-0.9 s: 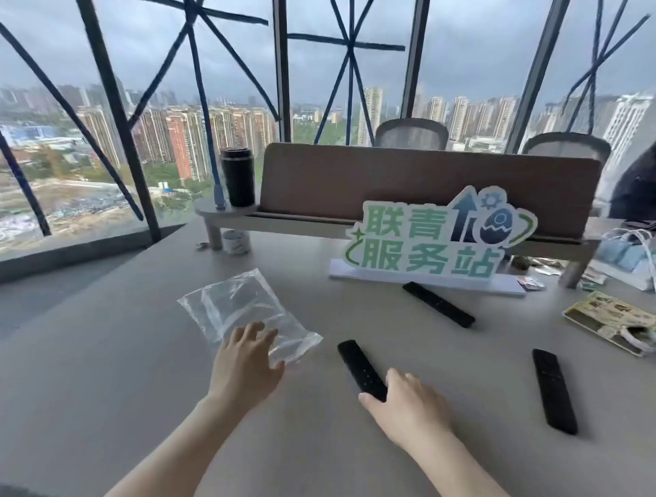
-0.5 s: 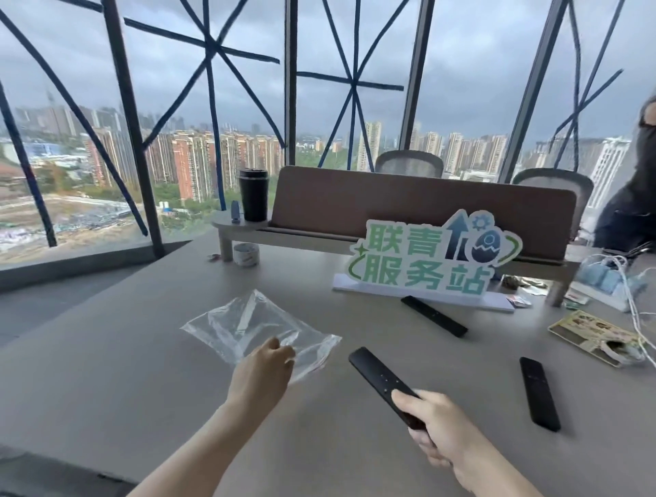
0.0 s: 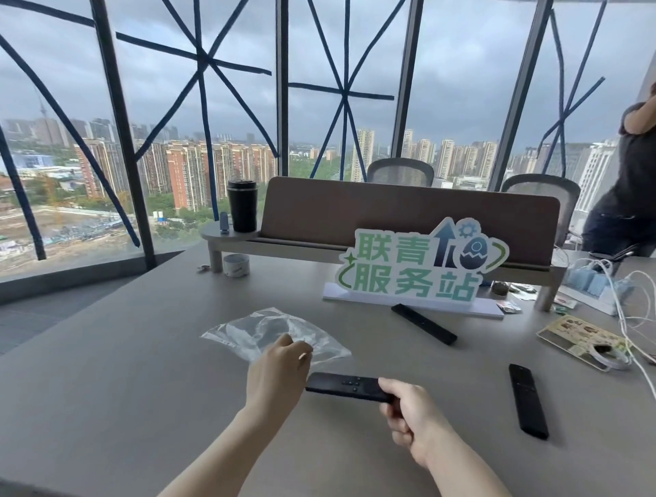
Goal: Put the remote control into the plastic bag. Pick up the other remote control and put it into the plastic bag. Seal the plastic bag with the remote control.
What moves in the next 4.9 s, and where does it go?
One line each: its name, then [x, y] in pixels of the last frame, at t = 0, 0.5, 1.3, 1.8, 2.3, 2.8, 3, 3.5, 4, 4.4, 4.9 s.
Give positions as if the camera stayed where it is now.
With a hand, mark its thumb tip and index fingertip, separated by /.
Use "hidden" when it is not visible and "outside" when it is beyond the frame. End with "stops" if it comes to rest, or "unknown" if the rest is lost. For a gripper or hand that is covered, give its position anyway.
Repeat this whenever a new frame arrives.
clear plastic zip bag: [275, 338] [295, 338] [312, 341] [310, 348] [312, 352] [346, 346] [370, 352] [354, 370] [381, 377] [384, 380] [402, 342]
black remote control: [351, 387] [347, 361] [322, 377] [322, 377] [322, 377] [322, 377] [322, 377] hidden hidden hidden hidden
black remote control: [424, 324] [424, 324] [423, 325] [398, 394] [293, 352] [293, 352] [293, 352] [293, 352] hidden hidden hidden
black remote control: [528, 401] [528, 401] [528, 401] [528, 401] [528, 401] [534, 415] [513, 401] [384, 382] hidden hidden hidden
left hand: [307, 351]/[311, 354] [332, 347]/[337, 349] [325, 338]/[324, 346] [331, 339]/[327, 357] [342, 344]/[345, 343] [395, 311]/[397, 309] [416, 311]/[417, 309] [393, 350]/[396, 349] [324, 364]/[339, 353] [366, 393]/[365, 392] [346, 265]/[341, 257]
right hand: [379, 385]/[380, 399] [365, 361]/[358, 374] [432, 342]/[441, 342] [424, 415]/[404, 412] [454, 385]/[445, 377] [526, 421]/[545, 427] [516, 408]/[522, 416] [433, 380]/[441, 371] [450, 361]/[438, 362] [451, 344]/[439, 344] [481, 271]/[470, 270]

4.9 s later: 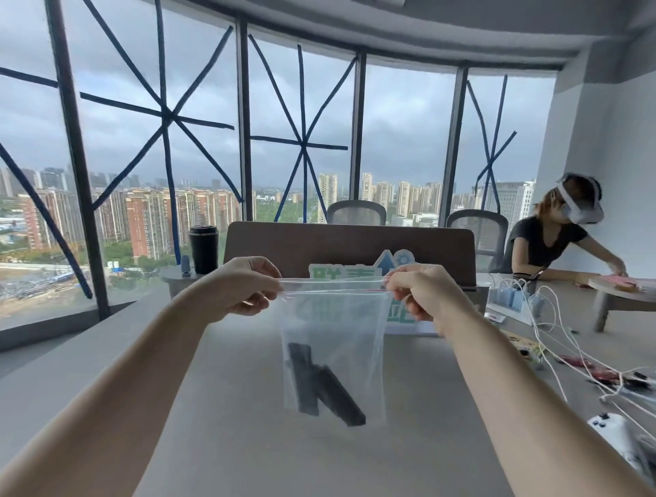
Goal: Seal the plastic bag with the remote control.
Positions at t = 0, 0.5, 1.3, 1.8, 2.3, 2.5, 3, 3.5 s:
clear plastic zip bag: [334, 350] [359, 393] [379, 374] [375, 374] [331, 364] [319, 360] [290, 357] [234, 285]
left hand: [286, 290]/[282, 284] [298, 321]/[295, 323] [342, 296]/[340, 296] [340, 290]/[338, 293] [287, 279]/[289, 283] [271, 278]/[272, 281] [238, 268]/[241, 270] [181, 243]/[186, 243]
right hand: [389, 287]/[383, 287] [400, 299]/[407, 306] [353, 295]/[355, 298] [348, 287]/[348, 293] [374, 290]/[377, 301] [374, 294]/[375, 305] [341, 275]/[367, 290] [263, 239]/[275, 249]

